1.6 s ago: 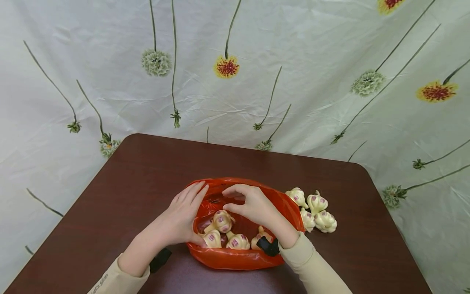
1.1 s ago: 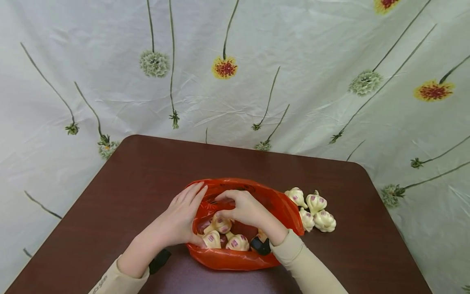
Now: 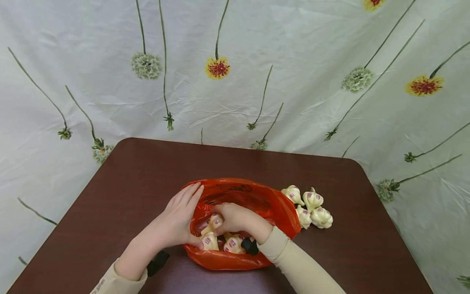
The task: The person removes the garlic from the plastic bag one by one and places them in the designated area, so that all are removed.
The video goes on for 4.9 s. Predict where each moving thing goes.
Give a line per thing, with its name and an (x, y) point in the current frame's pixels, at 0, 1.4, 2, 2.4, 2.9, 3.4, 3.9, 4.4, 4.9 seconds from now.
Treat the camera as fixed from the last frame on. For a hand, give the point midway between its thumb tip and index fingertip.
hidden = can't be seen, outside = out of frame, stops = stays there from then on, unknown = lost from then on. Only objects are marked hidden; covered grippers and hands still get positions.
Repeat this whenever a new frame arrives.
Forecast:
white garlic bulb with purple marks: (216, 222) (220, 208) (227, 199) (233, 197) (263, 186) (297, 189) (318, 210) (317, 230) (311, 237)
right hand: (203, 222) (208, 208) (217, 198) (224, 194) (254, 184) (288, 187) (308, 206) (308, 225) (302, 232)

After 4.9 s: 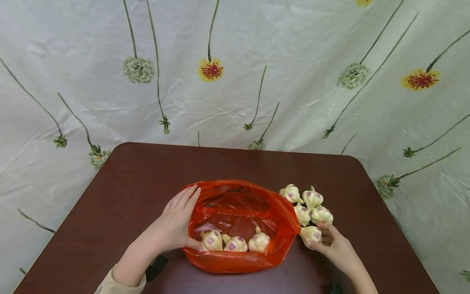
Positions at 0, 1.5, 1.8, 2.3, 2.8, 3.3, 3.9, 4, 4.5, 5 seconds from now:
white garlic bulb with purple marks: (259, 242) (259, 242) (259, 242) (259, 242) (259, 242) (258, 242) (258, 242) (258, 242) (256, 231) (261, 221)
right hand: (302, 231) (271, 212) (254, 213) (243, 227) (246, 236) (244, 240) (244, 242) (244, 241) (240, 230) (247, 220)

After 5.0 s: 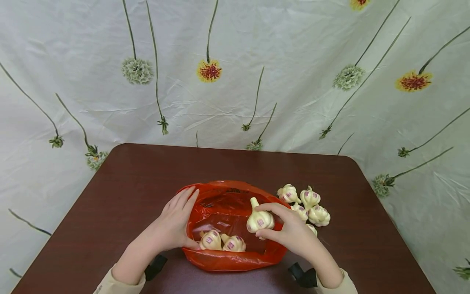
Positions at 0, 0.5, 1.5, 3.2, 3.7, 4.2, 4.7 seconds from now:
white garlic bulb with purple marks: (260, 221) (301, 208) (332, 232) hidden (328, 233) stops
right hand: (246, 221) (289, 207) (320, 226) (295, 207) (243, 203) (221, 215) (220, 232)

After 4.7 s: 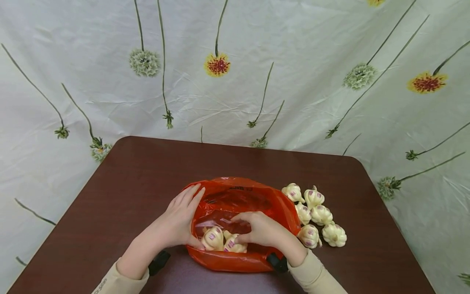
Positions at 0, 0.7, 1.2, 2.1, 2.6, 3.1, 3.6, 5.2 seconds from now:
white garlic bulb with purple marks: (236, 244) (236, 242) (238, 241) (262, 212) (306, 209) (332, 226) (336, 243) (313, 259)
right hand: (223, 229) (222, 243) (223, 241) (248, 213) (293, 207) (320, 221) (324, 238) (310, 244)

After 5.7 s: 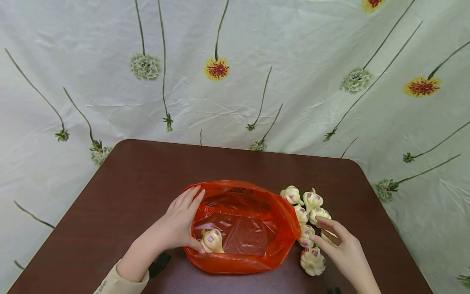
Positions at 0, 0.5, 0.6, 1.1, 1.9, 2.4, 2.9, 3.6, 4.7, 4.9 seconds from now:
white garlic bulb with purple marks: (212, 240) (212, 240) (212, 240) (212, 240) (211, 240) (211, 241) (213, 237) (247, 202) (335, 210) (345, 213)
right hand: (302, 226) (270, 211) (260, 210) (220, 210) (198, 231) (197, 244) (199, 238) (234, 203) (324, 205) (336, 209)

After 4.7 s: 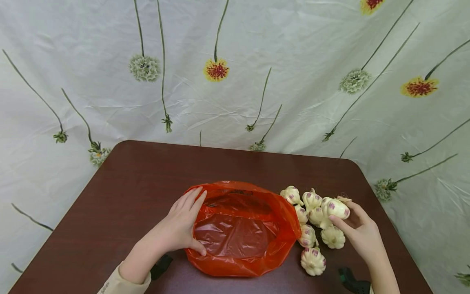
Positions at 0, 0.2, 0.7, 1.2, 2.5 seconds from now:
white garlic bulb with purple marks: (335, 210) (345, 213) (353, 212) (340, 220) (334, 226)
right hand: (324, 205) (335, 209) (347, 211) (337, 216) unknown

